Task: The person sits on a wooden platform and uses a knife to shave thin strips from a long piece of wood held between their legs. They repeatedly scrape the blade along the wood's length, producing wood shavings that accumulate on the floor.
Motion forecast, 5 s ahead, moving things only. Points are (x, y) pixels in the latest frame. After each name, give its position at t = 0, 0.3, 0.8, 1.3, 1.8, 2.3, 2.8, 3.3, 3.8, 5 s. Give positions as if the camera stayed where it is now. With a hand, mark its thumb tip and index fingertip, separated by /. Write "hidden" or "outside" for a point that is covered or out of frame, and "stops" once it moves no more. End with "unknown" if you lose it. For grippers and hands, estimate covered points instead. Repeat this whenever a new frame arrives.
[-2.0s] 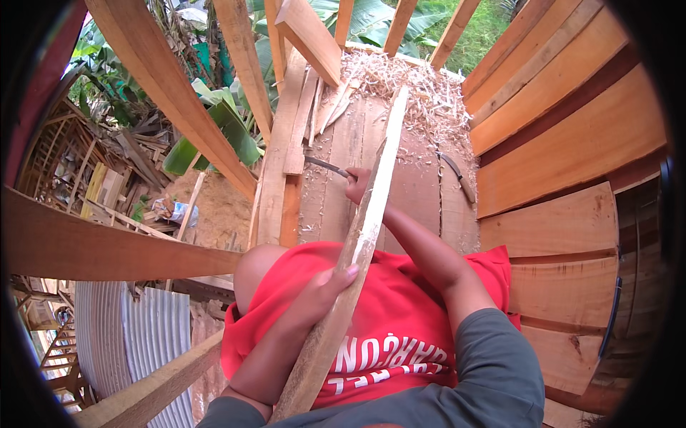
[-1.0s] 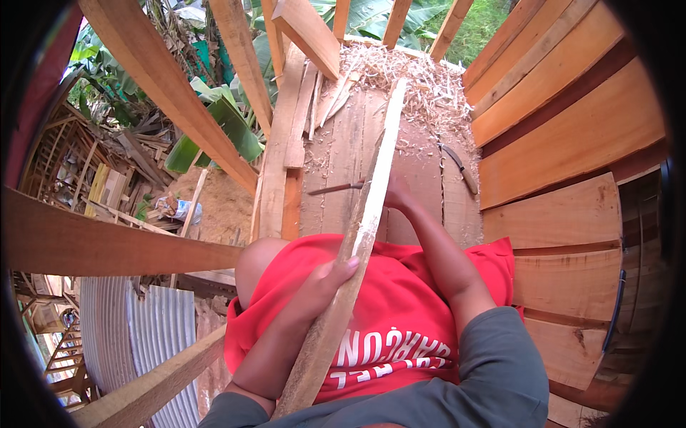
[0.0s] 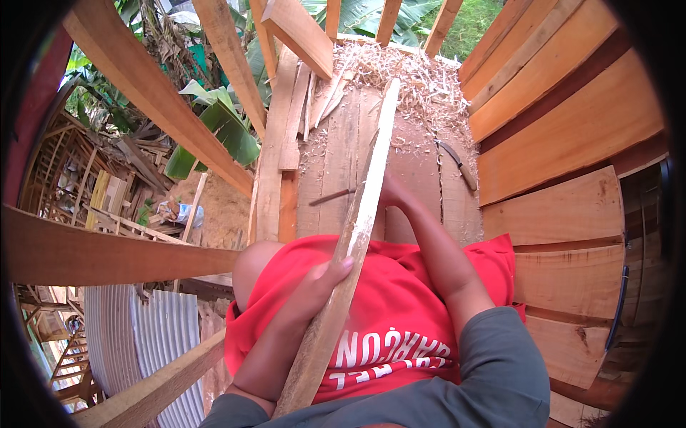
straight-bladed knife: (345, 193) (340, 183) (343, 169) (362, 141) (339, 152) (337, 169) (343, 166) (345, 173) (373, 133) (359, 137)
right hand: (368, 187)/(366, 178) (359, 182)/(358, 176) (359, 175)/(357, 170) (362, 162)/(364, 167) (347, 158)/(348, 157) (350, 167)/(345, 168) (351, 172)/(354, 162) (360, 175)/(359, 166) (382, 157)/(386, 148) (366, 152)/(369, 145)

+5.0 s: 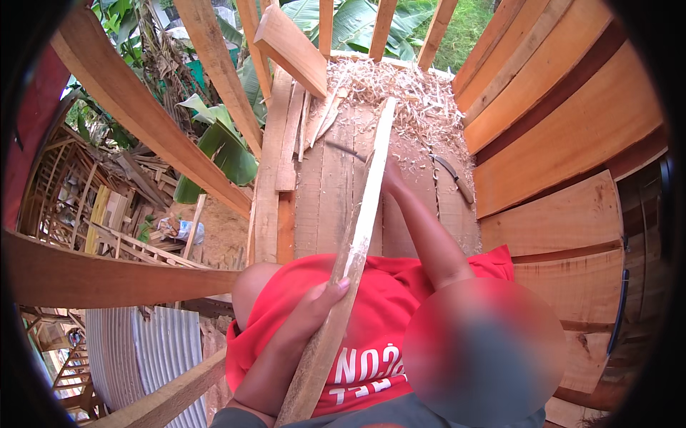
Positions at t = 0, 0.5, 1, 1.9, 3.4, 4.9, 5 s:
long pale wooden stick: (352, 261) (351, 262) (352, 261) (349, 261) (362, 266) (367, 261) (367, 260)
straight-bladed knife: (357, 155) (368, 147) (364, 157) (410, 153) (373, 216) (384, 185) (381, 182)
left hand: (345, 279)/(351, 299) (345, 280)/(351, 299) (346, 277)/(353, 298) (344, 278)/(350, 296) (368, 289)/(362, 290) (362, 286)/(361, 295) (362, 284)/(361, 293)
right hand: (364, 169)/(367, 163) (373, 170)/(376, 163) (385, 166)/(383, 156) (409, 149)/(407, 160) (398, 198)/(406, 212) (396, 180)/(400, 195) (396, 177)/(400, 193)

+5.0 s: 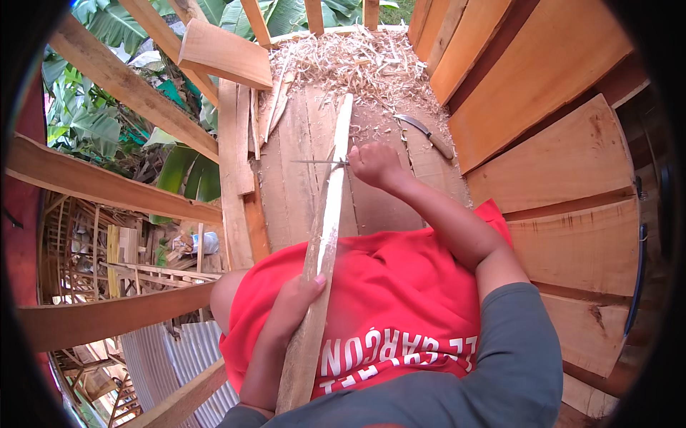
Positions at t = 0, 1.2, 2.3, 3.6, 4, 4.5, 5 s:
long pale wooden stick: (322, 253) (304, 252) (317, 249) (322, 264) (317, 283) (297, 297) (302, 294)
straight-bladed knife: (334, 163) (320, 185) (338, 149) (354, 167) (352, 184) (356, 208) (331, 182)
left hand: (317, 279)/(326, 286) (302, 291)/(315, 292) (306, 288)/(321, 289) (320, 292)/(334, 298) (300, 282)/(335, 299) (318, 257)/(328, 260) (305, 226)/(325, 254)
right hand: (348, 155)/(359, 169) (345, 155)/(357, 172) (350, 141)/(359, 159) (340, 152)/(342, 171) (335, 170)/(338, 190) (333, 178)/(341, 204) (347, 181)/(350, 195)

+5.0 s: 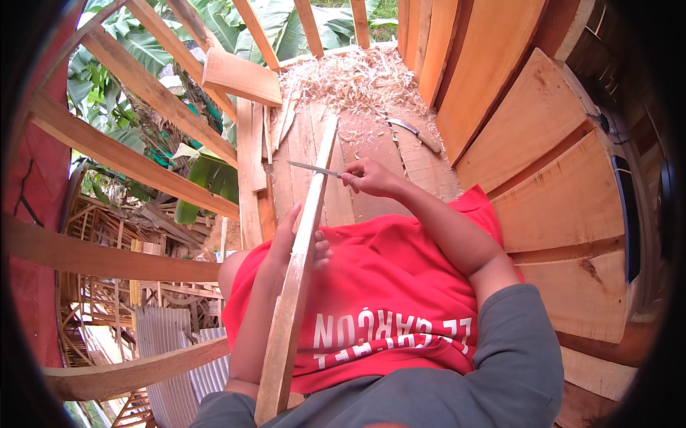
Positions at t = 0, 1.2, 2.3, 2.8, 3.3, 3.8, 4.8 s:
long pale wooden stick: (300, 262) (307, 239) (304, 229) (314, 232) (317, 235) (319, 238) (314, 231)
straight-bladed knife: (331, 173) (329, 175) (325, 174) (337, 158) (364, 138) (363, 149) (359, 121)
left hand: (304, 203)/(321, 228) (304, 210)/(319, 231) (300, 206)/(314, 226) (306, 211)/(321, 234) (307, 216)/(322, 243) (311, 221)/(330, 239) (307, 218)/(325, 237)
right hand: (344, 172)/(349, 186) (344, 168)/(355, 183) (345, 156)/(356, 169) (352, 147)/(364, 162) (369, 138)/(380, 153) (367, 146)/(377, 157) (370, 124)/(376, 127)

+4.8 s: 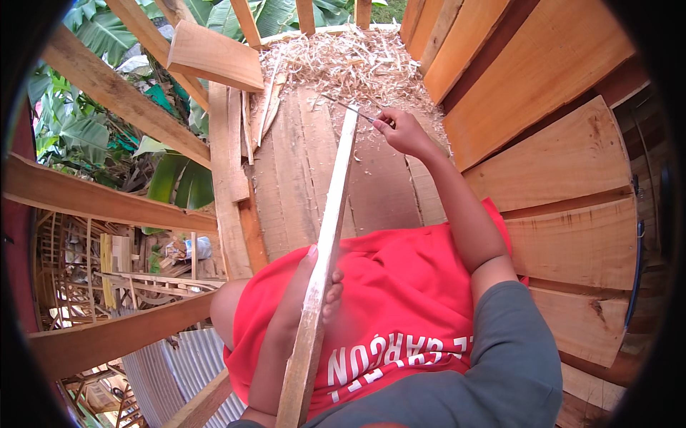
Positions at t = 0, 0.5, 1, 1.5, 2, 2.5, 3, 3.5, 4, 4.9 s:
straight-bladed knife: (362, 116) (358, 117) (363, 113) (324, 207) (322, 198) (324, 180) (348, 148) (334, 168) (325, 173) (362, 133)
left hand: (314, 248)/(336, 269) (315, 248)/(337, 264) (315, 247)/(338, 262) (310, 248)/(331, 277) (300, 246)/(325, 275) (299, 245)/(324, 276) (307, 248)/(331, 278) (302, 248)/(328, 278) (305, 249)/(330, 280) (303, 254)/(328, 277)
right hand: (376, 122)/(381, 124) (374, 124)/(374, 131) (377, 123)/(377, 127) (348, 179)/(366, 190) (340, 183)/(357, 196) (342, 169)/(356, 184) (358, 152)/(366, 165) (352, 159)/(361, 171) (355, 149)/(363, 160) (380, 129)/(385, 142)

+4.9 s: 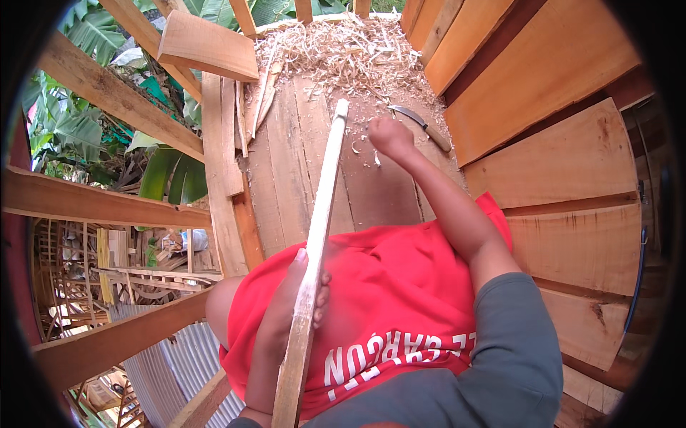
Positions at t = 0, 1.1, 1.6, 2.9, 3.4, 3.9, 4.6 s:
long pale wooden stick: (314, 262) (298, 256) (303, 258) stops
straight-bladed knife: (359, 124) (388, 107) (364, 123) (297, 177) (294, 183) (295, 163) (314, 114)
left hand: (299, 253)/(325, 276) (280, 244)/(313, 275) (287, 248)/(316, 275) stops
right hand: (378, 120)/(383, 133) (393, 126)/(394, 120) (368, 138)/(368, 129) (324, 170)/(309, 167) (316, 177)/(304, 169) (318, 160)/(309, 150) (318, 135)/(317, 132)

